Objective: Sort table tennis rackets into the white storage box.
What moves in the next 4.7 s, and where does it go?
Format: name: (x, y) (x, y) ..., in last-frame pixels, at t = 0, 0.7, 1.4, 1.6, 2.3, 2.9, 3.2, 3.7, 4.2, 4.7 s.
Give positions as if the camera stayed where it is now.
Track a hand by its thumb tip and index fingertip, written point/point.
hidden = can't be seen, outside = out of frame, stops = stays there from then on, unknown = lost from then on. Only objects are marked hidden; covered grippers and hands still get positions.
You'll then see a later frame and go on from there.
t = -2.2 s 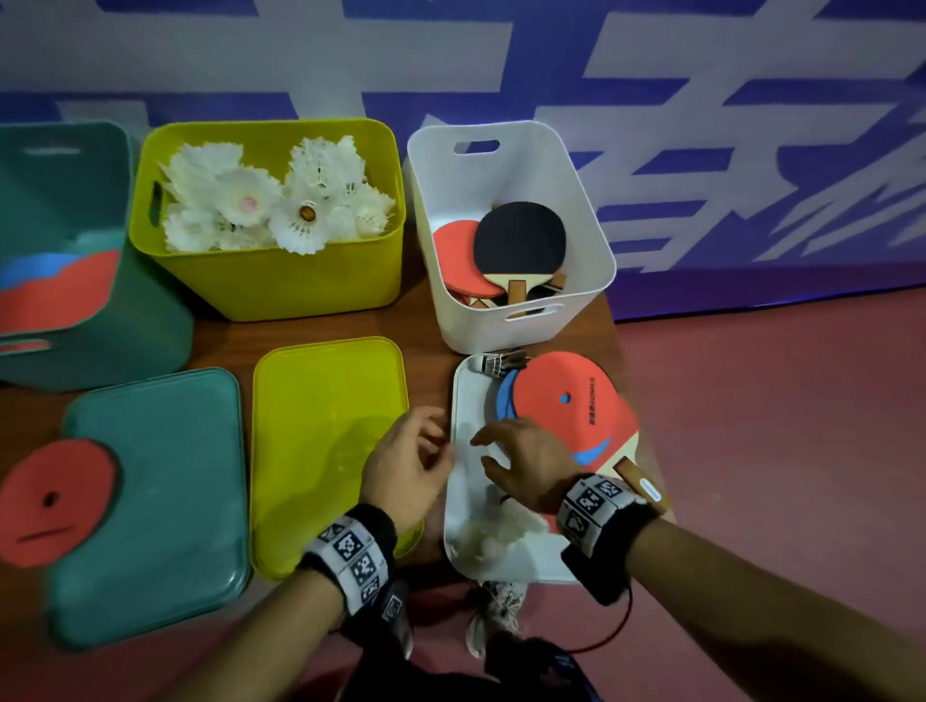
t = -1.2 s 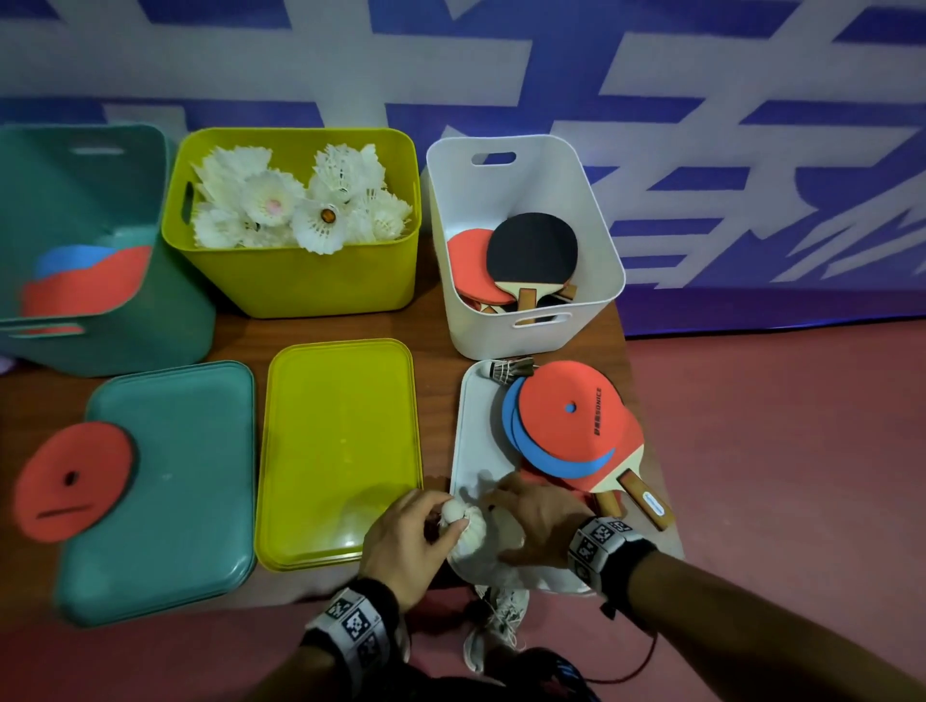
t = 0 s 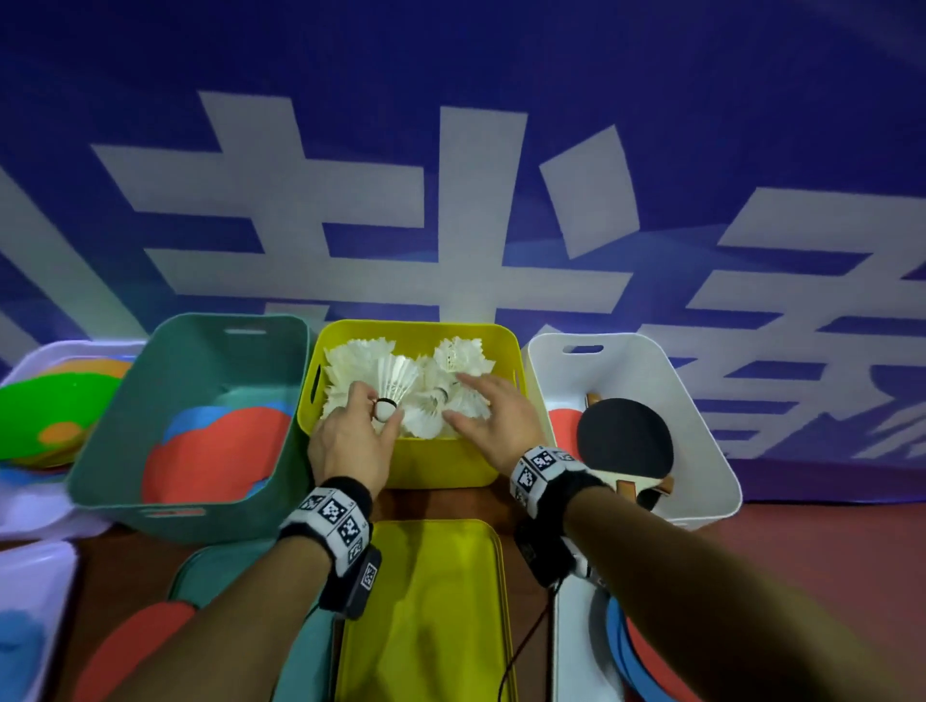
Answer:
white shuttlecock with black band: (391, 386) (379, 347) (380, 355) stops
white shuttlecock: (466, 397) (489, 370) (504, 370) stops
red flat marker disc: (658, 666) (658, 666) (658, 666) (658, 666) (689, 631) (685, 632) (678, 647) (599, 616) (376, 503) (250, 391)
blue flat marker disc: (628, 654) (628, 654) (628, 654) (628, 654) (628, 654) (639, 659) (632, 691) (536, 644) (289, 538) (185, 410)
red flat marker disc: hidden hidden hidden hidden hidden hidden hidden outside (548, 630) (548, 630)
left hand: (403, 408)/(375, 404) (389, 366)/(365, 360) (388, 453)/(387, 432) (418, 517)/(420, 495) (598, 692)/(593, 650) (643, 675)/(627, 657) (624, 664)/(617, 670) (518, 631)/(517, 624) (224, 539)/(229, 547) (140, 422)/(128, 408)
right hand: (447, 411)/(459, 372) (455, 383)/(478, 354) (468, 447)/(472, 416) (501, 491)/(499, 471) (691, 675)/(706, 619) (698, 660)/(724, 597) (719, 653)/(722, 611) (661, 611)/(653, 598) (427, 482)/(423, 476) (277, 381)/(268, 370)

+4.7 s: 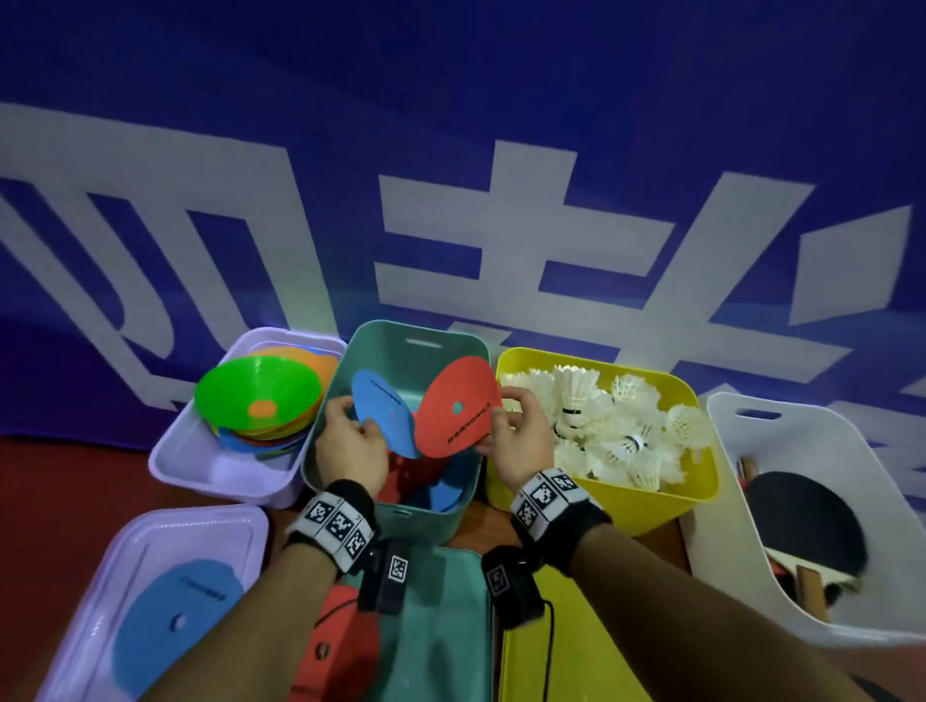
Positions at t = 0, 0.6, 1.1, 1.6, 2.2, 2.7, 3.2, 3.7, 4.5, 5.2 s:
red flat marker disc: (457, 408) (413, 441) (421, 446) (421, 446) (421, 446) (421, 446) (421, 446) (421, 446) hidden hidden
blue flat marker disc: (385, 412) (371, 426) (354, 444) stops
red flat marker disc: outside outside outside outside outside outside (544, 524) (383, 433) stops
blue flat marker disc: outside outside outside outside outside outside (622, 557) (476, 433) (418, 459) (418, 459)
left hand: (367, 422)/(357, 407) (372, 427)/(369, 417) (578, 524)/(590, 513) outside/(711, 685) outside/(702, 652) (717, 693)/(708, 679) (547, 553)/(530, 514) (379, 435)/(355, 411) (377, 485)/(381, 463) (250, 664)/(227, 661)
right hand: (496, 407)/(494, 396) (439, 427)/(436, 416) (621, 564)/(606, 547) outside outside/(859, 701) outside/(836, 694) (666, 546)/(639, 505) (513, 413)/(505, 383) (452, 458)/(449, 443) (356, 673)/(361, 611)

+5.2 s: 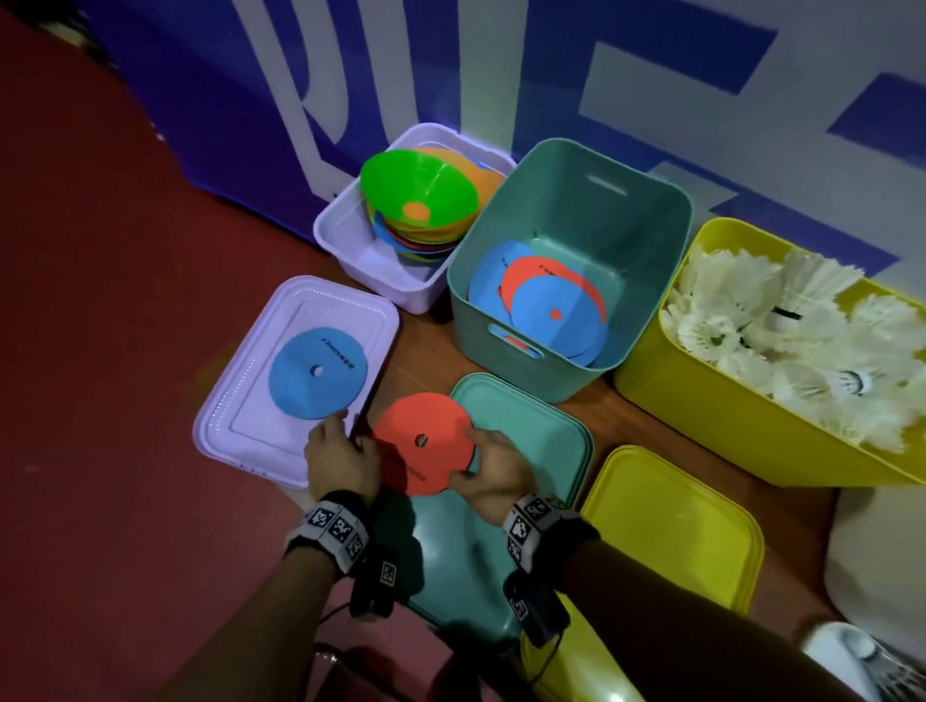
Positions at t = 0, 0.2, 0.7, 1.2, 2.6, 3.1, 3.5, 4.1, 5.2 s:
red flat marker disc: (422, 441) (421, 443) (424, 446) (471, 368) (555, 301) stops
blue flat marker disc: (317, 372) (317, 370) (320, 370) (359, 299) (491, 282) stops
left hand: (364, 425)/(347, 415) (327, 393)/(306, 385) (320, 388)/(269, 360) (311, 302)/(303, 284) (635, 369)/(659, 349) (804, 612)/(819, 613) outside outside outside
right hand: (448, 471)/(463, 427) (424, 465)/(446, 405) (448, 430)/(440, 391) (533, 364)/(525, 334) (729, 424)/(720, 414) outside outside outside outside

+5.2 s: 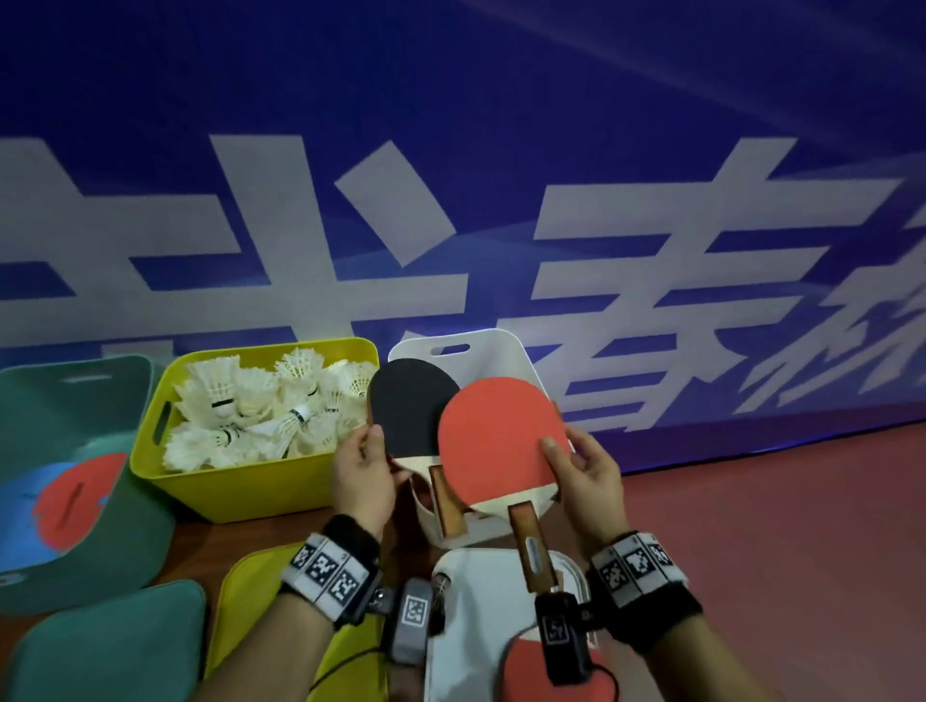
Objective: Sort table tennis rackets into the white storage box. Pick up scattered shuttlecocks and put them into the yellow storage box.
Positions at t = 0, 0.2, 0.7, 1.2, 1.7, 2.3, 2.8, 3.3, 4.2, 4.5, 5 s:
red table tennis racket: (501, 446) (538, 406) (470, 404) (473, 416) (473, 416) (473, 416) (473, 416) (473, 416) hidden hidden hidden
black table tennis racket: (411, 412) (450, 405) (423, 414) stops
red table tennis racket: (538, 672) (538, 672) (538, 672) (538, 672) (541, 676) (509, 670) (410, 578) (462, 500) (464, 433) stops
black feather shuttlecock: (435, 596) (435, 596) (435, 596) (435, 596) (425, 594) (389, 619) (290, 522) (315, 400) (341, 402) stops
left hand: (374, 429)/(388, 427) (419, 402)/(424, 405) (409, 423)/(415, 401) (399, 527)/(401, 511) (433, 610)/(413, 580) (395, 644)/(371, 609) (300, 553)/(270, 517) (334, 411)/(303, 392) (363, 517)/(356, 492) (403, 615)/(394, 586) outside
right hand: (542, 442)/(547, 429) (577, 398)/(584, 393) (500, 402)/(491, 389) (526, 495)/(517, 492) (546, 671)/(572, 609) (511, 639)/(513, 592) (413, 552)/(424, 507) (480, 471)/(496, 442) (463, 476)/(459, 458) (470, 564)/(464, 541) outside

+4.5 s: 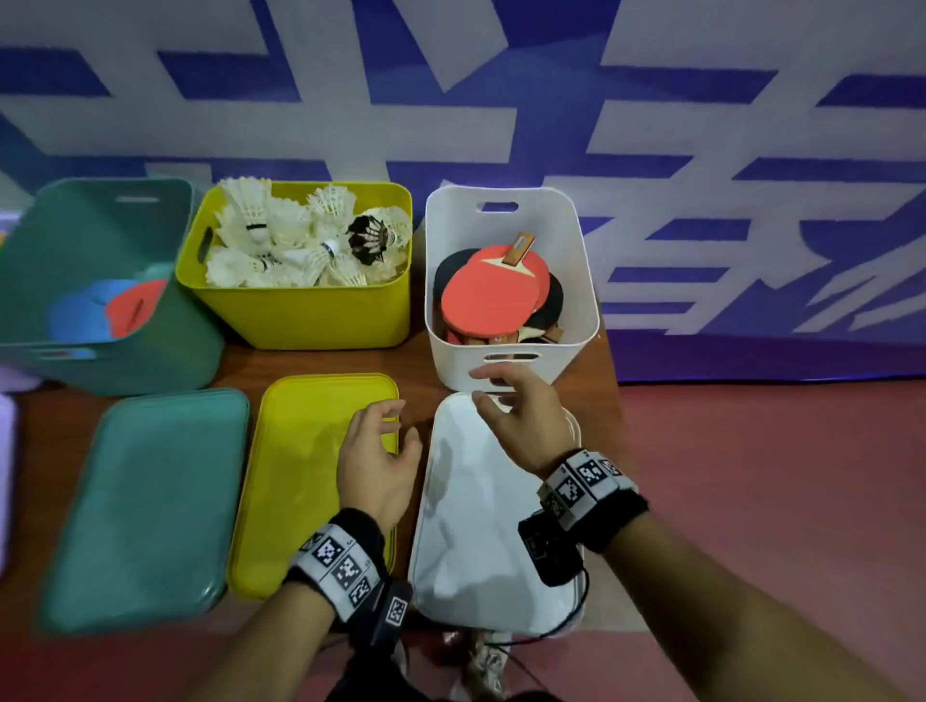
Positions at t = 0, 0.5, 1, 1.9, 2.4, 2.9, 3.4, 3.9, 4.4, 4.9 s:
white feather shuttlecock: hidden (443, 606) (443, 606) (443, 606) (435, 610) (419, 640) outside outside (210, 493) (167, 289)
pair of white shuttlecocks: hidden (450, 631) (450, 631) (450, 631) (445, 630) (443, 646) outside outside (271, 531) (247, 309)
left hand: (411, 430)/(405, 405) (425, 616)/(424, 600) outside (421, 629)/(434, 601) (432, 617)/(428, 599) (417, 645)/(412, 631) outside outside (264, 493)/(240, 463) (222, 308)/(201, 287)
right hand: (478, 395)/(474, 375) (475, 580)/(474, 569) outside/(467, 691) (448, 666)/(444, 613) (442, 649)/(444, 607) (442, 663)/(441, 621) outside/(423, 698) outside/(325, 683) (244, 570)/(291, 441) (234, 328)/(285, 253)

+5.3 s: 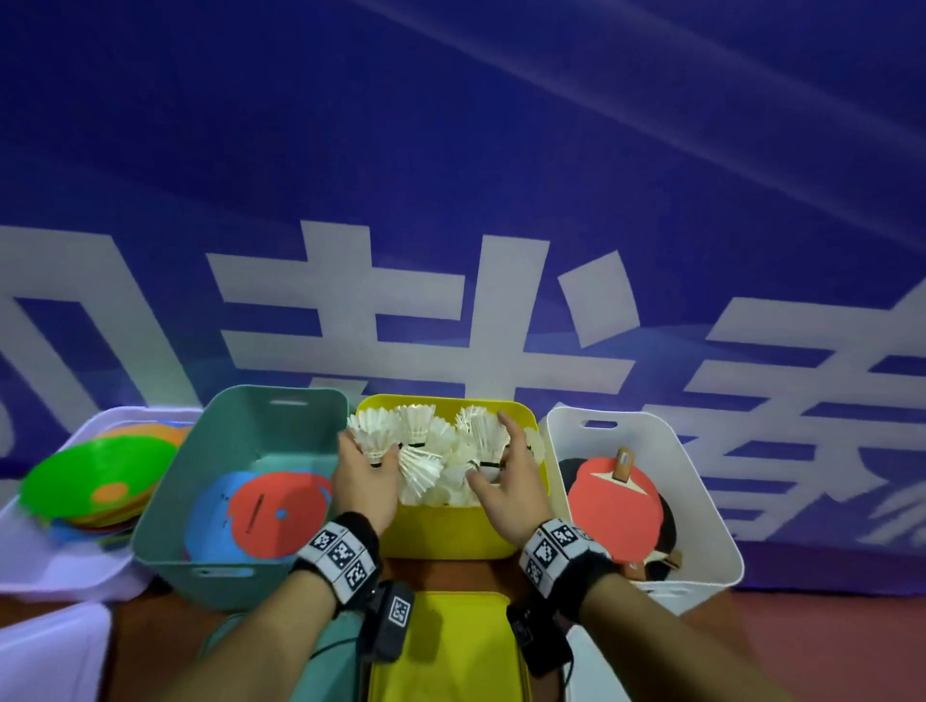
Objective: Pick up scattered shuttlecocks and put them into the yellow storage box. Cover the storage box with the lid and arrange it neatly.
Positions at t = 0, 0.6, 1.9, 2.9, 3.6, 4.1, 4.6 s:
white feather shuttlecock: (375, 434) (391, 423) hidden hidden hidden hidden hidden
pair of white shuttlecocks: (482, 439) (437, 460) hidden hidden hidden hidden hidden
white box lid: (596, 669) (596, 669) (596, 669) outside (643, 465) (643, 439) (608, 498)
left hand: (393, 448)/(371, 441) (397, 436)/(382, 435) (440, 547)/(447, 524) outside/(551, 701) (663, 478)/(652, 434) (629, 444)/(617, 444) (601, 539)/(599, 502)
right hand: (466, 471)/(496, 413) (418, 463)/(430, 442) (492, 556)/(497, 535) outside/(746, 700) (847, 495)/(890, 436) (820, 445)/(783, 443) (714, 535)/(719, 495)

